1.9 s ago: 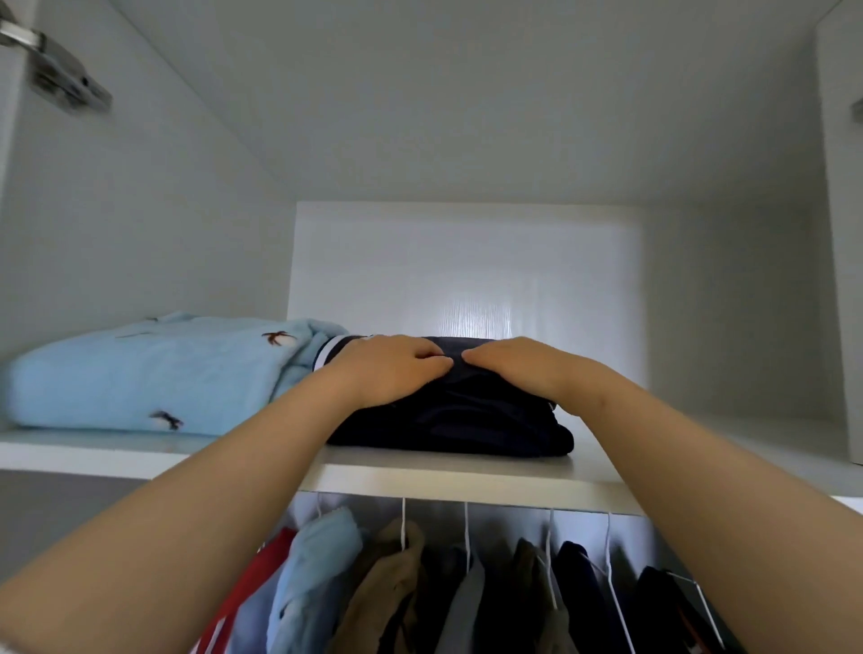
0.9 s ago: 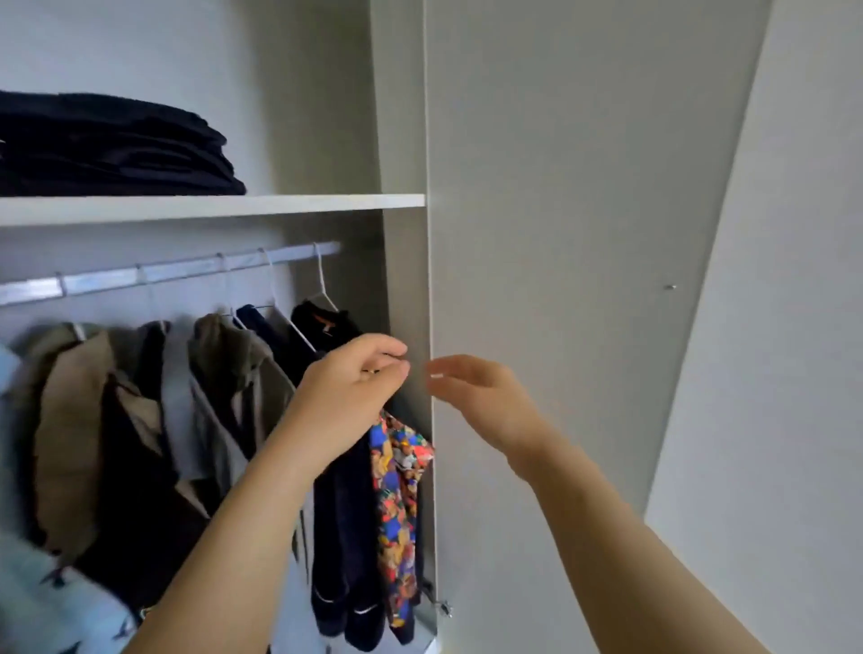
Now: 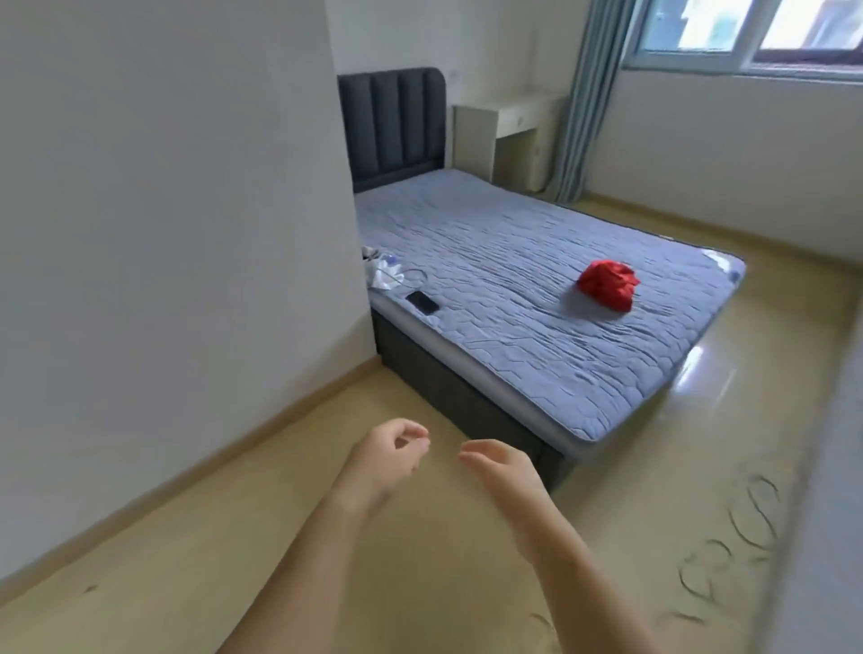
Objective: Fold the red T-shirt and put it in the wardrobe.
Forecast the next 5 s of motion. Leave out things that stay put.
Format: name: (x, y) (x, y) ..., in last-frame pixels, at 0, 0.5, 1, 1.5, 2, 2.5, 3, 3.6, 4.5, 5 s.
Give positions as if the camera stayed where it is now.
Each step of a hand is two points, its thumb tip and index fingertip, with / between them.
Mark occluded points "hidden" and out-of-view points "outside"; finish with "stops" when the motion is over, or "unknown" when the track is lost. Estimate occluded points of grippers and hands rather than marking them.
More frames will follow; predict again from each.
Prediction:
red polo T-shirt: (608, 285) (608, 285) (608, 285) (608, 285) (608, 285) (608, 285) (608, 285) (608, 285) (631, 287) (683, 254)
left hand: (424, 438)/(431, 439) (607, 379)/(612, 380) (676, 310)/(683, 311) (793, 277)/(797, 276) (773, 249)/(780, 246) (715, 223)/(722, 219) (687, 235)/(689, 235) (659, 282)/(660, 283) (640, 292)/(634, 287) (671, 258)/(668, 259)
right hand: (457, 452)/(451, 445) (634, 403)/(629, 405) (722, 324)/(709, 343) (857, 292)/(841, 311) (822, 258)/(818, 264) (751, 219)/(747, 233) (706, 230)/(705, 236) (677, 274)/(674, 281) (656, 284)/(651, 289) (699, 247)/(699, 245)

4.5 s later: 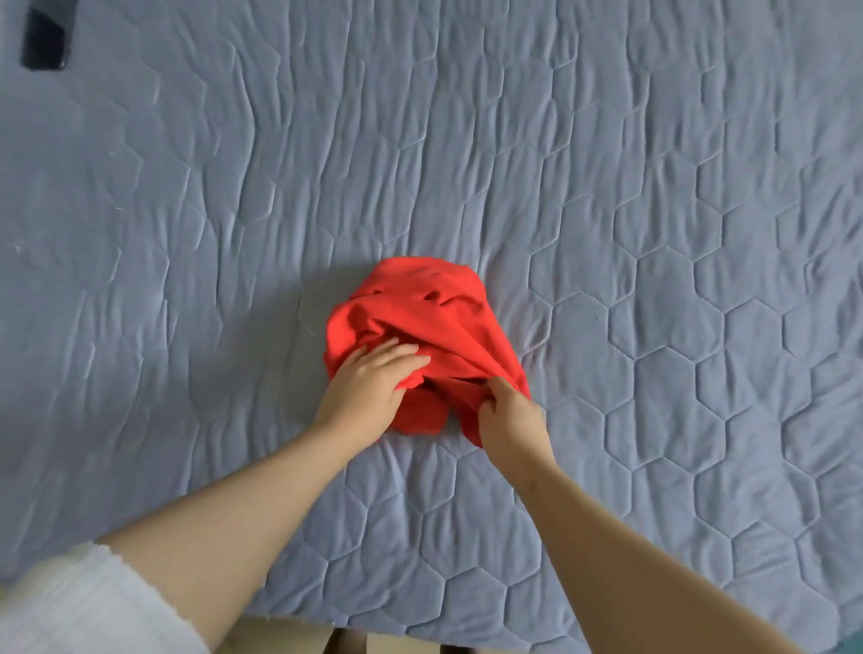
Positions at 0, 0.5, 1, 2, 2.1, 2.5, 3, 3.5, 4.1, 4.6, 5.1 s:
red polo T-shirt: (425, 337) (388, 514) hidden hidden hidden hidden hidden hidden hidden hidden hidden
left hand: (397, 376)/(428, 347) (277, 475)/(330, 450) unknown
right hand: (493, 399)/(480, 393) (486, 593)/(468, 603) unknown

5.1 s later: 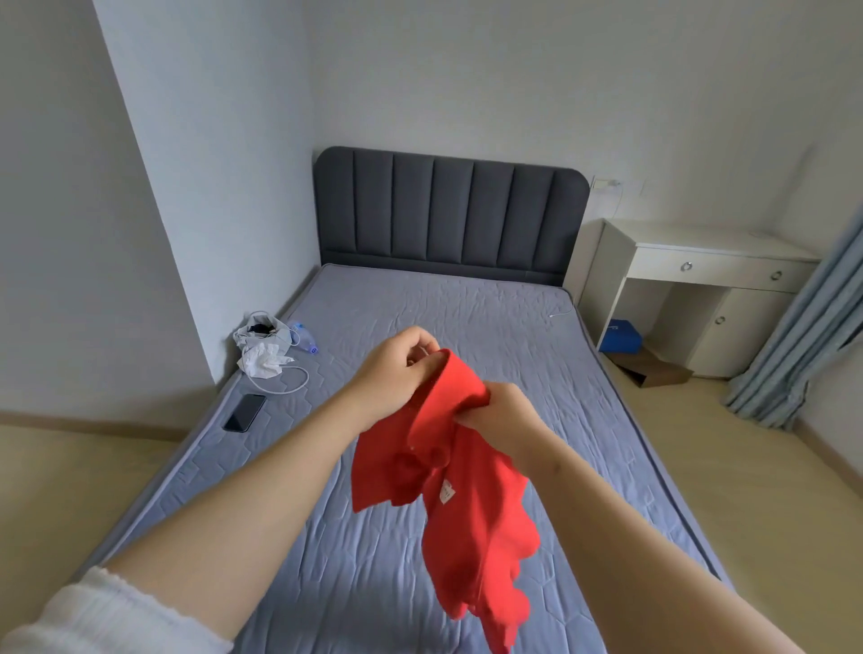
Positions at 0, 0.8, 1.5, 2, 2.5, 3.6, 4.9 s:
red polo T-shirt: (458, 492) (439, 464) (450, 461) (429, 556) (429, 624) (436, 592) (439, 628)
left hand: (446, 349)/(442, 356) (390, 356)/(402, 340) (391, 353)/(384, 362) (364, 464)/(371, 456) (373, 508)/(366, 511) (414, 652)/(407, 626) outside
right hand: (454, 416)/(450, 409) (510, 379)/(510, 376) (539, 363)/(541, 385) (515, 465)/(513, 468) (525, 525)/(517, 530) outside outside

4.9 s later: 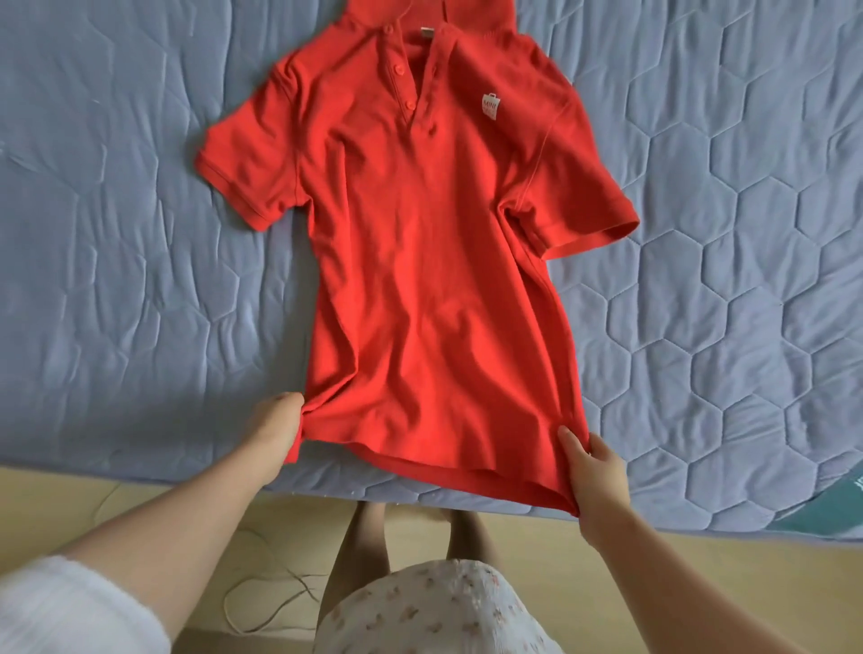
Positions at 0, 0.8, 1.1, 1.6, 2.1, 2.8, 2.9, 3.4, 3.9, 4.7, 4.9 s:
red polo T-shirt: (431, 263) (446, 258) (440, 256) (415, 241) (418, 241) (401, 244) (408, 255) (422, 273) (423, 270) (442, 245) (451, 237)
left hand: (296, 395)/(307, 412) (292, 407)/(291, 412) (265, 424)/(261, 419) (252, 184)/(276, 206) (227, 151)/(212, 167) (274, 160)/(251, 88) (343, 166)/(345, 107) (443, 226)/(449, 175) (492, 174)/(497, 169) (588, 107)/(587, 121) (596, 81)/(595, 93)
right hand: (561, 427)/(554, 441) (481, 411)/(495, 386) (413, 397)/(432, 374) (375, 260)/(392, 245) (373, 241)/(390, 222) (459, 220)/(465, 217) (508, 217)/(519, 221) (634, 176)/(640, 175) (592, 164)/(585, 200) (600, 210)/(614, 206) (614, 193)/(630, 185)

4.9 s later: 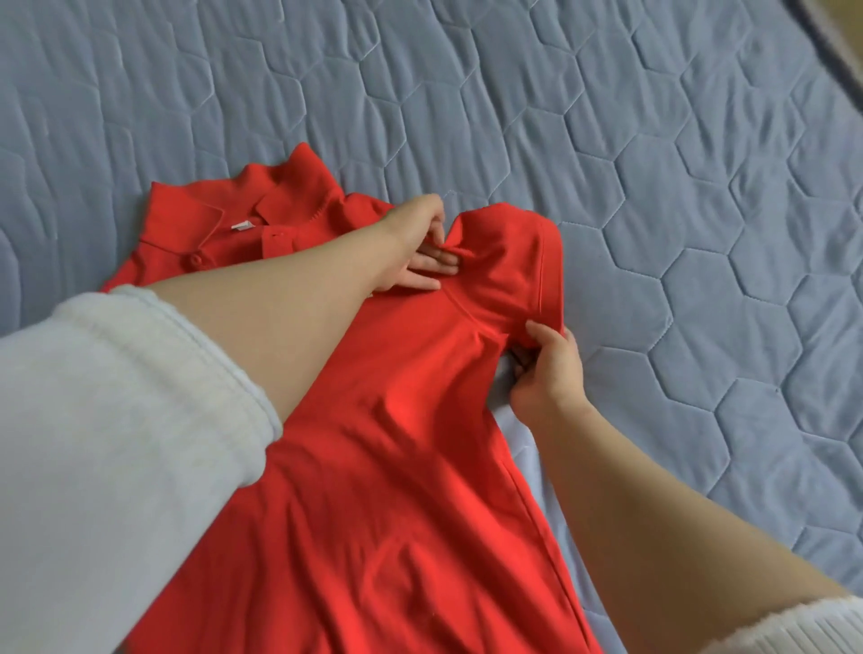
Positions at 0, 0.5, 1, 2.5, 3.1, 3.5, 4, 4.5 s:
red polo T-shirt: (351, 432) (317, 446) (324, 453) (307, 448) (308, 467) (333, 452) (342, 456) (263, 501)
left hand: (445, 221)/(445, 238) (327, 199)/(361, 237) (341, 269)/(345, 205) (113, 398)/(113, 385) (320, 282)/(324, 254) (370, 219)/(367, 204) (421, 265)/(398, 287) (191, 341)/(186, 304)
right hand: (520, 325)/(533, 316) (400, 385)/(377, 365) (417, 389)/(420, 329) (190, 452)/(199, 420) (453, 408)/(482, 364) (502, 368)/(492, 363) (506, 491)/(503, 491) (293, 574)/(295, 504)

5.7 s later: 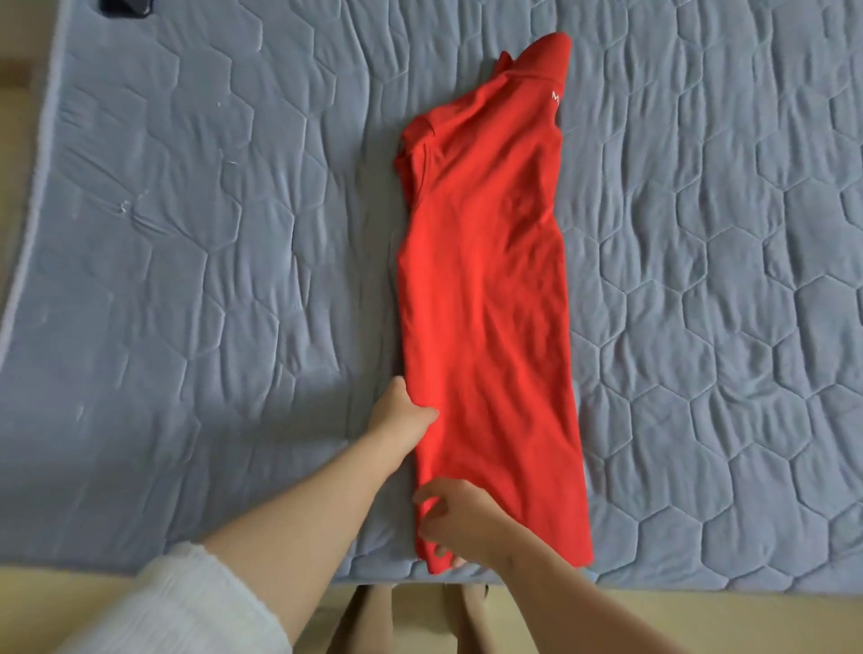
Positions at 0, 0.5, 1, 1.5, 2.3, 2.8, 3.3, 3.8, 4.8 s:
red polo T-shirt: (488, 317) (477, 306) (484, 311) (480, 309) (479, 322) (464, 420) (443, 567) (479, 457) (471, 348)
left hand: (434, 409)/(414, 392) (463, 495)/(452, 485) (467, 478)/(462, 483) (463, 513)/(455, 511) (448, 520)/(437, 515) (380, 637)/(367, 626) outside (408, 365)/(413, 372) (419, 382)/(378, 355)
right hand: (432, 517)/(408, 496) (517, 529)/(509, 533) (525, 503)/(503, 481) (593, 528)/(588, 520) (549, 501)/(552, 493) outside/(530, 639) outside (628, 452)/(659, 446) (529, 362)/(537, 360)

